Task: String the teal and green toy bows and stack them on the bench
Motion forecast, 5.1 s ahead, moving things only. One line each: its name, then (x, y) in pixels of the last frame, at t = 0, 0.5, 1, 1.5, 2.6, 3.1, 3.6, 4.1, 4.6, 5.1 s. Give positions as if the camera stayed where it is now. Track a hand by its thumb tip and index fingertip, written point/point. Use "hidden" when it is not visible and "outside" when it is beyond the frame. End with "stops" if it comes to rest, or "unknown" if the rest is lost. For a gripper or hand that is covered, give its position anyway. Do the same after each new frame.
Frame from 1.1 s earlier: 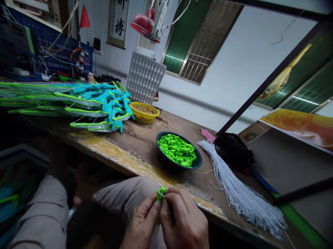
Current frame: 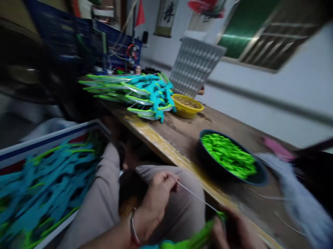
teal and green toy bow: hidden hidden (42, 235) (51, 232) hidden hidden hidden (89, 238) (82, 232) (81, 229)
white bowstring: (197, 197) (96, 227) (46, 196) hidden outside outside (175, 200) (113, 222) (89, 221) (62, 220)
left hand: (177, 176)/(178, 184) outside (30, 185)/(50, 187) (22, 196)/(45, 194) unknown

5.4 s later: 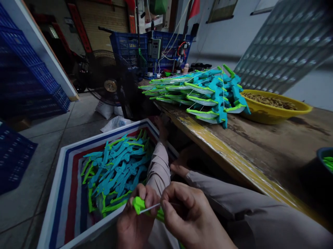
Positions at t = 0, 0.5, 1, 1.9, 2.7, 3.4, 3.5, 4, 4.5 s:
teal and green toy bow: (158, 214) (146, 211) (146, 212) (149, 198) (168, 208) (169, 202) (171, 203) (178, 204) (183, 208)
white bowstring: (151, 207) (151, 208) (150, 206) (142, 203) (172, 187) (175, 183) (178, 184) (181, 186) (189, 187)
left hand: (134, 199)/(141, 203) (134, 198)/(141, 204) (134, 199)/(143, 204) (150, 197)/(150, 192) (160, 183)/(167, 181) (171, 180)/(171, 184) (173, 181)/(172, 184) (180, 184)/(177, 186) (182, 184)/(180, 188)
right hand: (162, 202)/(163, 212) (163, 203)/(160, 215) (161, 204)/(159, 216) (154, 205)/(147, 208) (175, 178)/(174, 189) (178, 186)/(178, 193) (181, 189)/(178, 196) (184, 186)/(191, 193) (193, 187)/(201, 201)

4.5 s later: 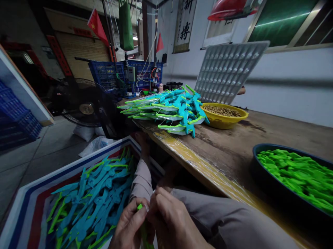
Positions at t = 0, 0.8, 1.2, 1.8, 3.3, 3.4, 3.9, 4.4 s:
teal and green toy bow: (145, 234) (149, 240) (150, 242) (149, 244) outside outside outside outside
white bowstring: (148, 208) hidden hidden (151, 222) outside outside outside outside
left hand: (144, 206)/(147, 211) (151, 207)/(148, 217) (153, 206)/(151, 212) (149, 209)/(147, 219) (149, 204)/(146, 216) stops
right hand: (152, 207)/(158, 221) (157, 212)/(157, 221) (161, 210)/(158, 216) (157, 212)/(155, 221) (157, 222)/(144, 214) (157, 222)/(144, 212) (153, 214)/(153, 230) (152, 206)/(150, 220)

